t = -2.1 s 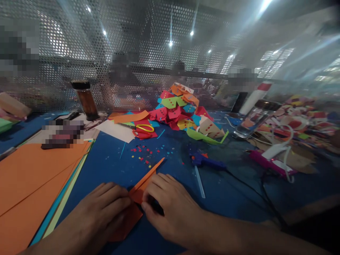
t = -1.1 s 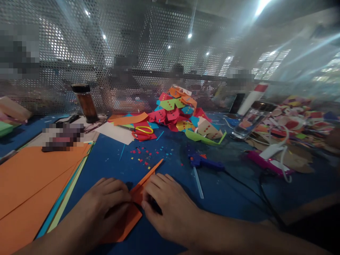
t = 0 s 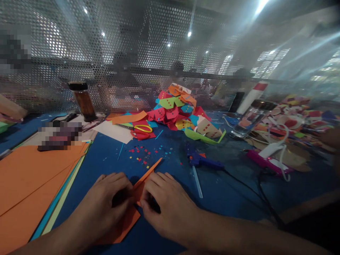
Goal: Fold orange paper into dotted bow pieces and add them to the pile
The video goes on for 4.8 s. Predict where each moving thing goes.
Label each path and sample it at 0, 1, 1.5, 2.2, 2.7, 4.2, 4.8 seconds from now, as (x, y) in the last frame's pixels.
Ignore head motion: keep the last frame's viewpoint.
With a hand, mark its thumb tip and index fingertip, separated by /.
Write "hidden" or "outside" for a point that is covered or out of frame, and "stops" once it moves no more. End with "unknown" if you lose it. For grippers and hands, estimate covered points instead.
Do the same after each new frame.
right hand: (146, 200)/(147, 201) (142, 210)/(138, 209) (150, 213)/(141, 212) (149, 213)/(141, 209) (150, 211)/(146, 209) (148, 208)/(138, 206) (153, 207)/(142, 211)

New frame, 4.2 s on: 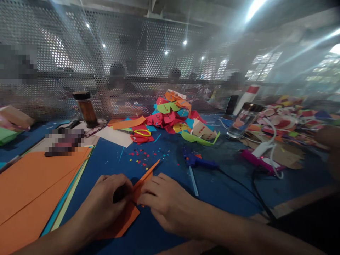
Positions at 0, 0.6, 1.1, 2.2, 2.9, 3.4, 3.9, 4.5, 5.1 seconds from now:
left hand: (127, 192)/(129, 197) (126, 194)/(129, 197) (125, 194)/(128, 198) (124, 197)/(131, 196) (131, 200)/(134, 207) (125, 195)/(129, 203) (124, 196)/(127, 202) (124, 196)/(130, 201) (127, 194)/(128, 202)
right hand: (147, 205)/(138, 204) (151, 203)/(142, 207) (142, 183)/(137, 183) (151, 186)/(147, 188) (147, 187)/(148, 189) (142, 189)/(139, 191) (137, 190)/(135, 188) (137, 194)/(135, 192) (136, 192)/(135, 191)

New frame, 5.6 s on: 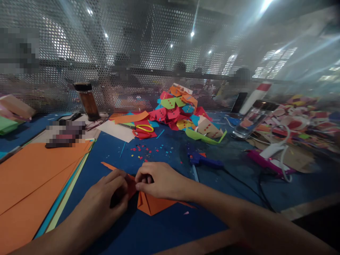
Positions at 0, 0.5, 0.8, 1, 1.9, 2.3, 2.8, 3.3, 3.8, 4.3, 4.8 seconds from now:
left hand: (126, 191)/(127, 197) (125, 192)/(126, 198) (124, 192)/(126, 198) (125, 193)/(126, 197) (120, 198)/(127, 212) (121, 203)/(130, 213) (121, 206)/(134, 213) (119, 206)/(131, 213) (115, 208)/(133, 209) (120, 204)/(137, 204) (117, 202)/(133, 203)
right hand: (137, 187)/(138, 186) (138, 189)/(139, 187) (138, 189)/(139, 187) (136, 192)/(138, 186) (139, 192)/(138, 187) (138, 189)/(138, 187) (140, 191)/(138, 186) (136, 192)/(138, 186) (141, 189)/(138, 186) (148, 180)/(148, 182) (144, 184)/(148, 183)

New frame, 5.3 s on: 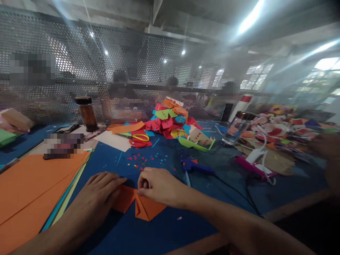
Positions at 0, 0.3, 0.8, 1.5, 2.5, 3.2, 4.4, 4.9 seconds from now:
folded orange paper bow piece: (136, 195) (136, 196) (134, 194) (134, 190) (135, 187) (137, 186) (124, 205) (122, 199)
left hand: (117, 188)/(127, 181) (113, 191)/(124, 192) (116, 188)/(119, 194) (116, 187)/(117, 194) (118, 183)/(110, 190) (112, 187)/(108, 190) (124, 203)/(114, 209) (123, 195)/(112, 201)
right hand: (138, 192)/(142, 190) (137, 193)/(141, 190) (137, 187)/(139, 189) (141, 185)/(144, 186) (149, 180)/(158, 181) (154, 179)/(166, 176) (145, 188)/(156, 185) (143, 168)/(154, 170)

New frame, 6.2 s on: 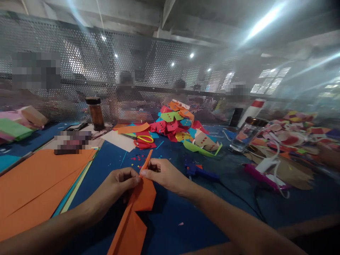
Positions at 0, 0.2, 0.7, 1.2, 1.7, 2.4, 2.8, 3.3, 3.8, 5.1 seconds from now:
folded orange paper bow piece: (132, 205) (131, 207) (133, 208) (133, 208) (134, 205) (136, 203) (141, 202) (144, 199) (144, 201) (143, 198)
left hand: (146, 178)/(137, 186) (145, 179)/(136, 186) (142, 177)/(134, 186) (142, 177)/(135, 186) (141, 177)/(135, 183) (138, 173)/(137, 181) (141, 175)/(136, 182) (143, 176)/(139, 186) (143, 178)/(137, 189) (145, 182)/(135, 193)
right hand: (138, 174)/(141, 175) (138, 174)/(139, 177) (139, 174)/(140, 176) (138, 175)/(139, 175) (140, 176)/(140, 176) (145, 176)/(135, 177) (141, 170)/(141, 173) (142, 170)/(143, 174) (138, 172)/(141, 175) (140, 164)/(151, 173)

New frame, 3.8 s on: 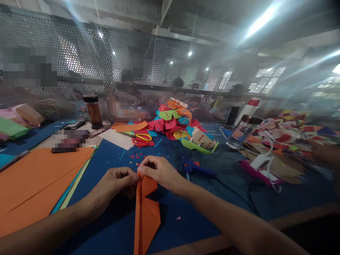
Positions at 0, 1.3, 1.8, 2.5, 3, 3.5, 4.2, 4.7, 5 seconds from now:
folded orange paper bow piece: (142, 196) (142, 193) (142, 195) (144, 188) (144, 187) (146, 184) (125, 164) stops
left hand: (142, 175)/(136, 185) (144, 178)/(134, 189) (145, 181)/(137, 189) (147, 183)/(140, 188) (144, 181)/(136, 179) (146, 189)/(145, 180) (125, 169)/(122, 156) (128, 175)/(123, 156) (128, 177)/(123, 156)
right hand: (137, 169)/(140, 171) (139, 160)/(150, 169) (137, 166)/(143, 172) (138, 163)/(143, 169) (140, 161)/(144, 168) (141, 158)/(144, 166) (135, 186)/(124, 181) (129, 189)/(127, 185) (129, 189)/(127, 185)

